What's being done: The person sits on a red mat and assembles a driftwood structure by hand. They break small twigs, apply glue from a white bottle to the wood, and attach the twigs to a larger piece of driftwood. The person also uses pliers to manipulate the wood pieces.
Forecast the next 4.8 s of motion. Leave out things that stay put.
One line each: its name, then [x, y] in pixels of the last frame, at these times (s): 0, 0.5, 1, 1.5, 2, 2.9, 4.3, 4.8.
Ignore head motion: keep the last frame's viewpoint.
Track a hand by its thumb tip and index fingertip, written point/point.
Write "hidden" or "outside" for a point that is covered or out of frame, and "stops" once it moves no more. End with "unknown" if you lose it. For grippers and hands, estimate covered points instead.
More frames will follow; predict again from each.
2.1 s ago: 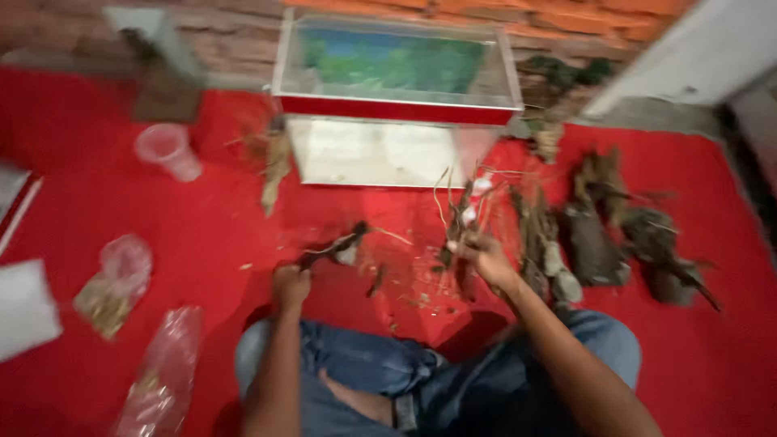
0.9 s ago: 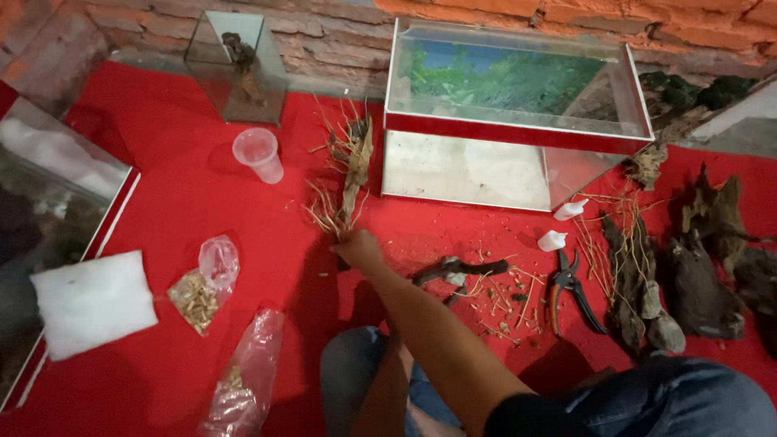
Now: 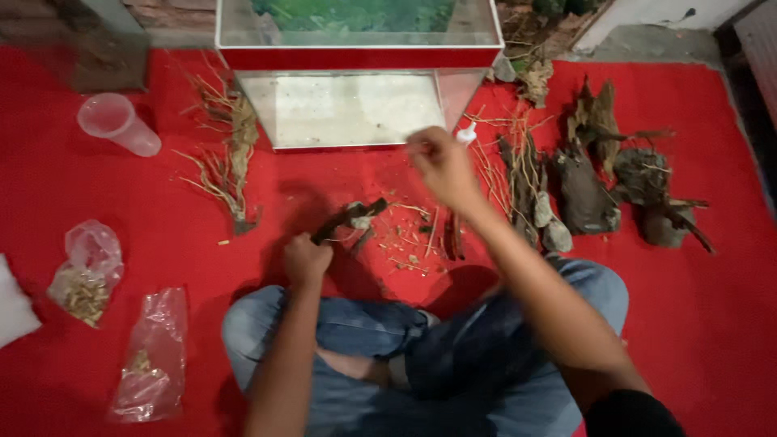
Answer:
small thin pale twig: hidden hidden hidden hidden hidden [449, 185] [456, 192] [408, 205]
left hand: [326, 243]/[314, 238] [343, 229]/[325, 206] [329, 221]/[330, 214] [322, 221]/[323, 205] [327, 221]/[319, 201] [403, 231]/[402, 215] [453, 198]/[447, 185] [419, 227]/[414, 220]
right hand: [414, 158]/[407, 145] [419, 252]/[413, 250] [449, 214]/[446, 210] [405, 207]/[403, 202] [400, 201]/[395, 200] [463, 200]/[461, 189] [468, 199]/[465, 193] [425, 215]/[423, 211]

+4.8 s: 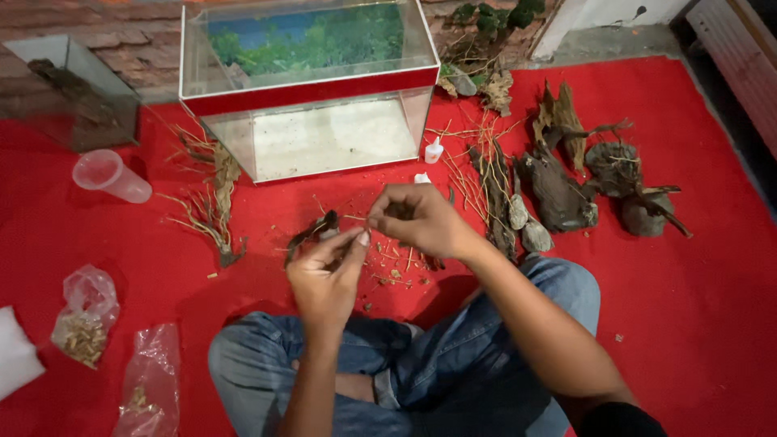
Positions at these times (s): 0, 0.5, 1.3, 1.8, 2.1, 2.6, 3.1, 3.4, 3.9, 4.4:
dark curved driftwood on a stone base: [318, 228] [318, 228] [318, 228] [318, 228] [318, 228] [318, 228] [318, 228] [324, 228] [336, 225] [339, 229]
left hand: [367, 238]/[362, 232] [385, 248]/[383, 247] [374, 234]/[371, 235] [372, 227]/[368, 228] [372, 226]/[368, 226] [374, 229]/[370, 231] [308, 270]/[305, 271] [303, 249]/[302, 250] [322, 231]/[317, 225] [332, 220]/[330, 222]
right hand: [372, 226]/[370, 223] [418, 215]/[416, 214] [418, 212]/[417, 212] [418, 214]/[416, 211] [417, 216]/[413, 214] [407, 218]/[403, 214] [359, 218]/[352, 208] [337, 240]/[324, 223] [339, 239]/[337, 227] [343, 243]/[337, 224]

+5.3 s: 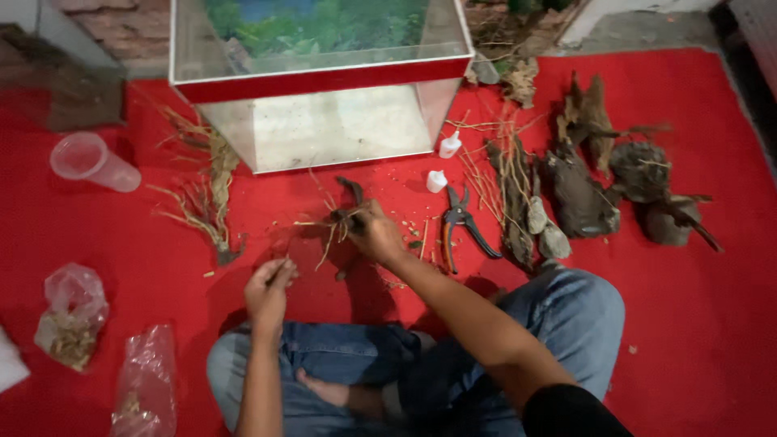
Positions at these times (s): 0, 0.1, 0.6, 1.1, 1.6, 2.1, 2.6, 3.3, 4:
white glue bottle: [436, 181] [436, 181] [436, 181] [437, 181] [439, 176] [397, 222] [388, 235] [411, 193] [409, 194]
left hand: [290, 263]/[288, 261] [285, 265]/[284, 264] [284, 266]/[281, 262] [314, 255]/[312, 251] [321, 250]/[319, 245] [318, 249]/[317, 246] [318, 249]/[316, 244] [282, 259]/[282, 257] [350, 292]/[352, 289]
right hand: [346, 231]/[351, 216] [348, 235]/[351, 216] [437, 188]/[459, 175] [422, 191]/[441, 174] [429, 179]/[441, 174] [388, 236]/[394, 216] [383, 245]/[389, 228] [403, 203]/[412, 189] [401, 263]/[397, 260]

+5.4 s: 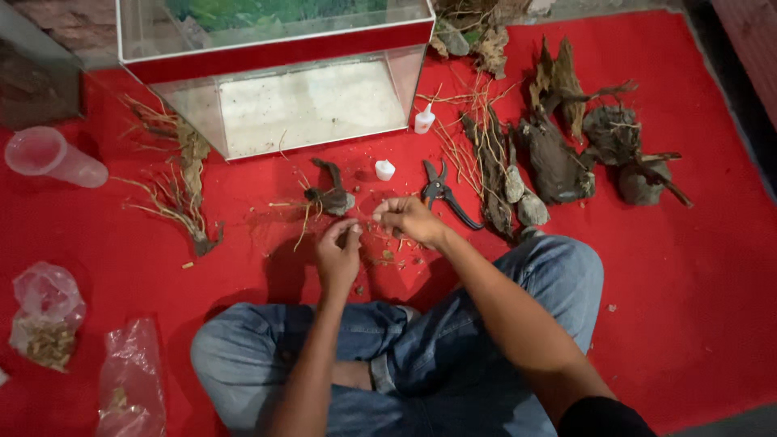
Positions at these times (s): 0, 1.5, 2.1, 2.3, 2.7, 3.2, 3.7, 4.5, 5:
small thin pale twig: [364, 220] hidden [362, 224] [361, 226] [357, 219] hidden hidden [369, 227] [379, 204]
left hand: [356, 229]/[359, 221] [351, 226]/[355, 223] [360, 232]/[362, 228] [358, 234]/[361, 228] [356, 232]/[354, 224] [345, 250]/[342, 246] [343, 269]/[342, 262] [365, 239]/[365, 234] [375, 215]/[375, 206]
right hand: [378, 218]/[374, 217] [382, 221]/[375, 218] [365, 227]/[363, 219] [362, 224]/[359, 220] [363, 219]/[365, 215] [381, 194]/[374, 190] [397, 180]/[393, 181] [394, 188]/[389, 185] [391, 195]/[385, 190]

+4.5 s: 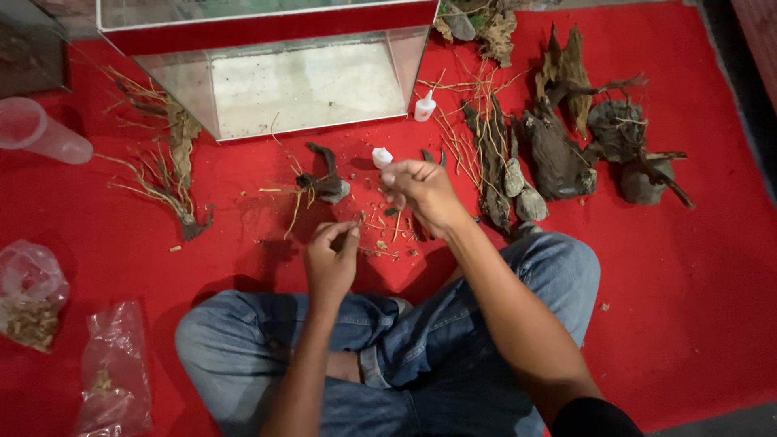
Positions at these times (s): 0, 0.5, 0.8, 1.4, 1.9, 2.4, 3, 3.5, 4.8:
small thin pale twig: [361, 218] [370, 195] [372, 194] [374, 195] [372, 198] [348, 217] [331, 228] [333, 224] [287, 213]
left hand: [356, 231]/[356, 225] [366, 206]/[366, 197] [367, 205]/[367, 196] [370, 206]/[370, 196] [371, 206]/[371, 197] [346, 221]/[344, 218] [330, 235]/[327, 231] [329, 231]/[327, 227] [284, 223]/[282, 215]
right hand: [387, 179]/[382, 175] [383, 186]/[377, 180] [385, 182]/[377, 180] [381, 185]/[375, 182] [377, 187]/[374, 184] [349, 207]/[347, 211] [338, 206]/[337, 226] [340, 206]/[336, 218] [343, 205]/[338, 212]

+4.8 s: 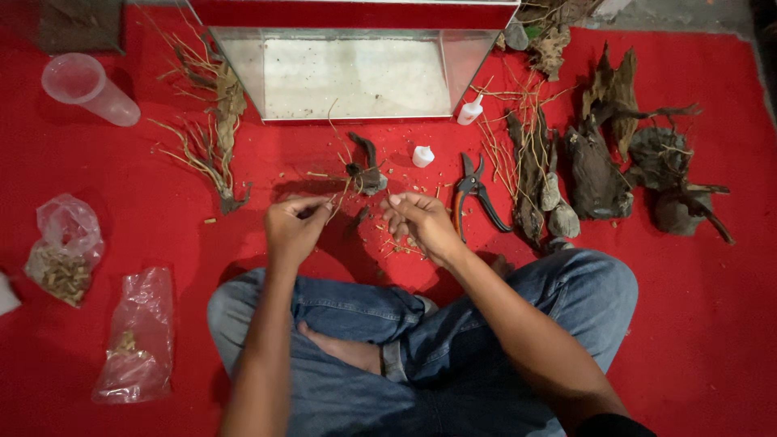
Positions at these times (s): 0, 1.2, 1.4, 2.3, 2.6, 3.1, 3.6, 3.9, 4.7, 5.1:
white glue bottle: [422, 155] [422, 155] [422, 155] [424, 154] [422, 156] [416, 171] [413, 187] stops
small thin pale twig: [335, 199] [341, 200] [340, 200] [341, 198] [343, 198] [341, 198] [336, 205] [344, 212] [355, 219] [358, 218]
left hand: [331, 209]/[330, 200] [333, 211]/[333, 200] [332, 213]/[334, 202] [334, 212]/[336, 201] [335, 211]/[336, 202] [335, 208]/[333, 201] [331, 214]/[329, 207] [343, 224]/[341, 219] [352, 229]/[352, 222] [357, 230]/[357, 222]
right hand: [393, 198]/[385, 204] [399, 188]/[392, 194] [427, 173]/[426, 168] [416, 162]/[427, 151] [416, 163]/[428, 158] [411, 180]/[425, 175] [405, 197]/[415, 182] [399, 186]/[407, 176] [401, 195]/[408, 179] [445, 176]/[449, 159]

